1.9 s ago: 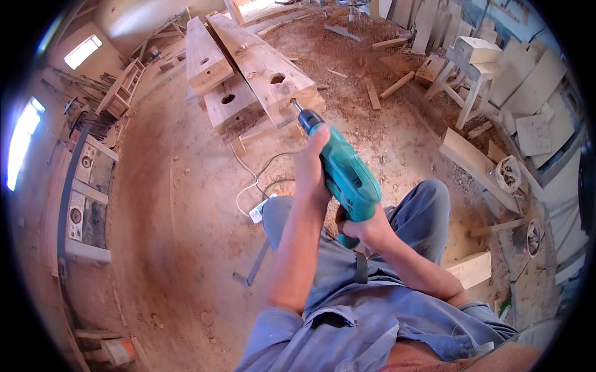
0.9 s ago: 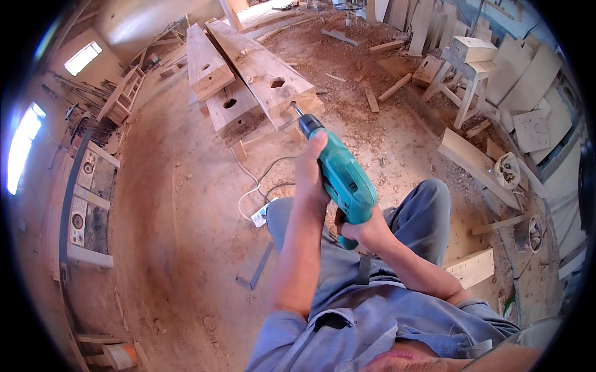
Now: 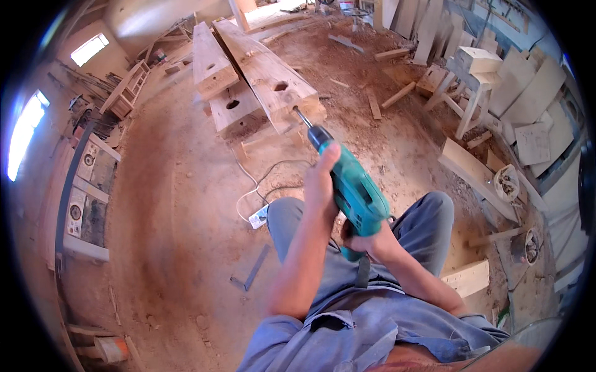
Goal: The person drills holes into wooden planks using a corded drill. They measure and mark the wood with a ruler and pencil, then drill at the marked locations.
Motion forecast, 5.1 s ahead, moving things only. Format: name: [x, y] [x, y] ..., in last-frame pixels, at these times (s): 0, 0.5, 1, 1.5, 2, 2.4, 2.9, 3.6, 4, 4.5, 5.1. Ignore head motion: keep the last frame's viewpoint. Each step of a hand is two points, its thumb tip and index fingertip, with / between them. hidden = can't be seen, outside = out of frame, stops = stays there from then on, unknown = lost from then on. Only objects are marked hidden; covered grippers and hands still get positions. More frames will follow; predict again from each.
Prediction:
teal corded drill: [355, 189] [342, 178] [348, 181] [343, 187] [341, 179] [348, 184] [351, 185] [347, 174] [363, 209] [308, 227] [272, 216]
left hand: [333, 147]/[341, 153] [324, 138]/[335, 144] [328, 137]/[336, 145] [324, 145]/[333, 153] [321, 135]/[332, 141] [325, 139]/[335, 147] [328, 140]/[338, 149] [325, 128]/[335, 137] [347, 168]/[354, 177] [285, 199]/[290, 197] [244, 198]/[250, 192]
right hand: [346, 240]/[348, 230] [337, 234]/[335, 221] [339, 233]/[338, 223] [337, 227]/[336, 222] [336, 228]/[335, 221] [342, 236]/[342, 229] [342, 237]/[343, 230] [342, 229]/[341, 221] [347, 257]/[348, 236] [363, 236]/[354, 210] [294, 96]/[289, 89]

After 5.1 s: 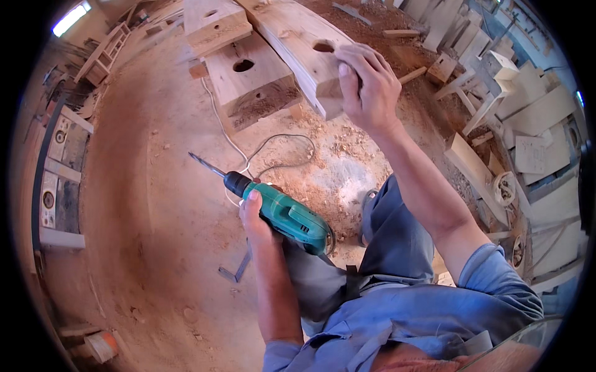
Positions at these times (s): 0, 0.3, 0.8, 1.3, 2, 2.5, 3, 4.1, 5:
teal corded drill: [287, 216] [284, 204] [291, 216] [238, 305] [192, 324] [192, 326] [199, 318] [211, 294] [206, 301]
metal try square ruler: [241, 267] [241, 267] [241, 267] [241, 267] [241, 267] [235, 260] [226, 268] [136, 279] [125, 296]
small wooden stool: hidden hidden hidden hidden [322, 289] [322, 289] [322, 289] [322, 289] [336, 297]
long wooden plank with hole: [305, 35] [289, 18] stops
left hand: [251, 194]/[256, 182] [248, 179]/[260, 172] [247, 196]/[255, 191] [183, 315]/[195, 288] [157, 322]/[164, 307] [155, 316]/[164, 308] [161, 313]/[170, 299] [177, 293]/[180, 289] [174, 294]/[179, 292]
right hand: [347, 67]/[341, 55] [315, 34]/[309, 26] [343, 243]/[336, 221] [320, 294]/[318, 285] [284, 238]/[281, 238] [264, 243]/[259, 242] [258, 268]/[258, 267] [309, 265]/[306, 270] [322, 275]/[326, 275]

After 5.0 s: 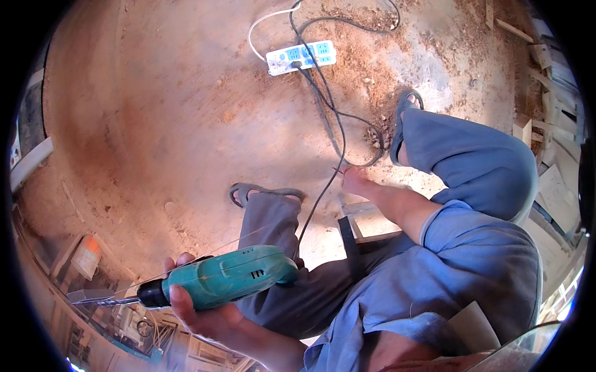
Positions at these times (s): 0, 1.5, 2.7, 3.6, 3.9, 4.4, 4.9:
teal corded drill: [223, 277] [216, 254] hidden hidden hidden hidden hidden
metal try square ruler: [98, 294] [152, 285] hidden hidden hidden hidden hidden
small wooden stool: [368, 223] [386, 211] outside hidden hidden hidden hidden
left hand: [170, 290]/[171, 259] [170, 265]/[187, 253] unknown
right hand: [346, 176]/[349, 175] [398, 245]/[408, 232] [449, 315]/[475, 279] [32, 205]/[69, 190] unknown

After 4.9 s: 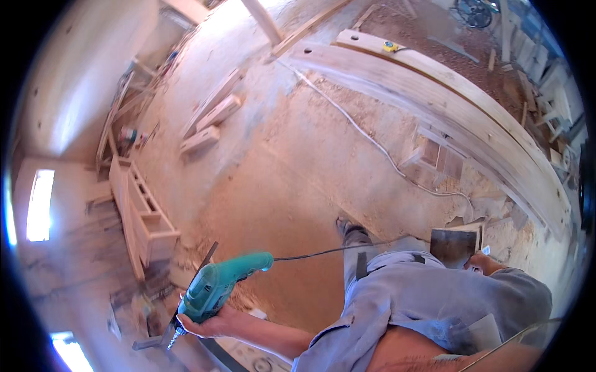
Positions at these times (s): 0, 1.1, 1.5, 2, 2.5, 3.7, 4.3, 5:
teal corded drill: [212, 286] [157, 92] [188, 49] [226, 15] outside [331, 15] [339, 21] [306, 34]
metal try square ruler: [203, 262] [163, 81] [196, 42] [234, 10] outside hidden hidden [309, 40]
small wooden stool: [456, 245] [359, 213] [301, 199] [254, 168] [234, 135] [252, 85] [286, 85] hidden
left hand: [178, 315]/[179, 302] [134, 88]/[140, 88] [172, 39]/[179, 40] [215, 1]/[225, 2] outside [337, 6]/[343, 13] [340, 14]/[347, 21] [311, 19]/[316, 25]
right hand: [466, 270]/[464, 266] [337, 230]/[342, 233] [271, 208]/[275, 215] [231, 168]/[231, 174] [211, 128]/[212, 132] [266, 69]/[265, 70] [265, 93]/[265, 94] [271, 105]/[272, 109]

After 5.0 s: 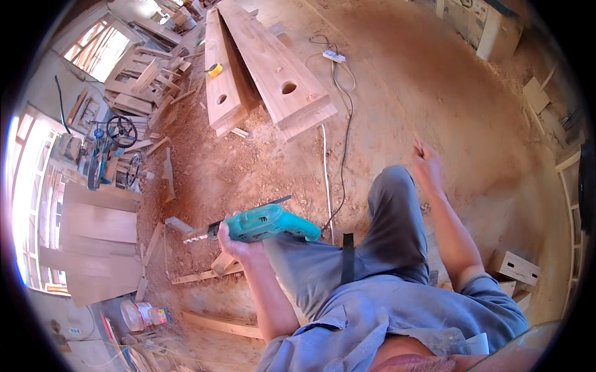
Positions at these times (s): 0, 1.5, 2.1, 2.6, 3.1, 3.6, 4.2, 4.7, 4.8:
teal corded drill: [261, 223] [290, 231] [290, 224] [312, 213] [330, 206] [310, 197] [304, 186] stops
metal try square ruler: [270, 203] [301, 211] [232, 209] [306, 189] [357, 175] [372, 153] [359, 155] stops
long wooden plank with hole: [275, 65] [265, 45] [261, 39] stops
red pencil: [417, 142] [293, 35] [326, 63] [331, 199] [367, 177] [388, 165] [351, 74] [298, 72] [299, 76]
left hand: [223, 221]/[231, 212] [262, 222]/[265, 206] [261, 216]/[264, 199] [287, 196]/[296, 184] [309, 184]/[313, 188] [297, 177]/[295, 185] [272, 166]/[273, 169] [222, 105]/[218, 102] [225, 104]/[220, 102]
right hand: [418, 147]/[419, 146] [296, 46]/[298, 42] [315, 70]/[321, 76] [327, 202]/[325, 203] [359, 196]/[357, 202] [383, 167]/[385, 172] [340, 73]/[338, 69] [297, 66]/[291, 57] [299, 67]/[293, 58]

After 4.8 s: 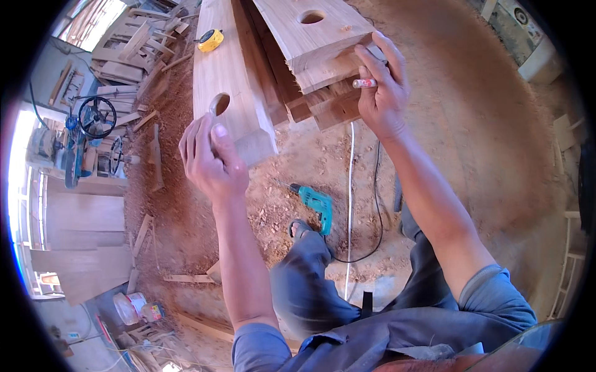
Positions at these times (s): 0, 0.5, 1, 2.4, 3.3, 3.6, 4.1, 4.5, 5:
long wooden plank with hole: [221, 76] [215, 38] [224, 42] stops
red pencil: [364, 84] [355, 88] [360, 96] hidden hidden hidden hidden hidden hidden
white power strip with cord: [375, 36] [375, 36] [375, 36] [375, 36] [356, 214] [349, 203] [375, 197] stops
left hand: [217, 127]/[209, 116] [211, 69]/[205, 66] [338, 70]/[300, 50] [287, 164]/[269, 148] [348, 284]/[353, 276] [303, 295]/[300, 294] [345, 260]/[341, 257] [330, 247]/[322, 234] [267, 323]/[265, 311]
right hand: [363, 65]/[358, 48] [363, 74]/[355, 56] [359, 79]/[362, 57] [450, 298]/[447, 302] [451, 309]/[448, 313] [452, 316]/[449, 320] [452, 308]/[449, 311] [450, 297]/[448, 296] [447, 296]/[446, 295]

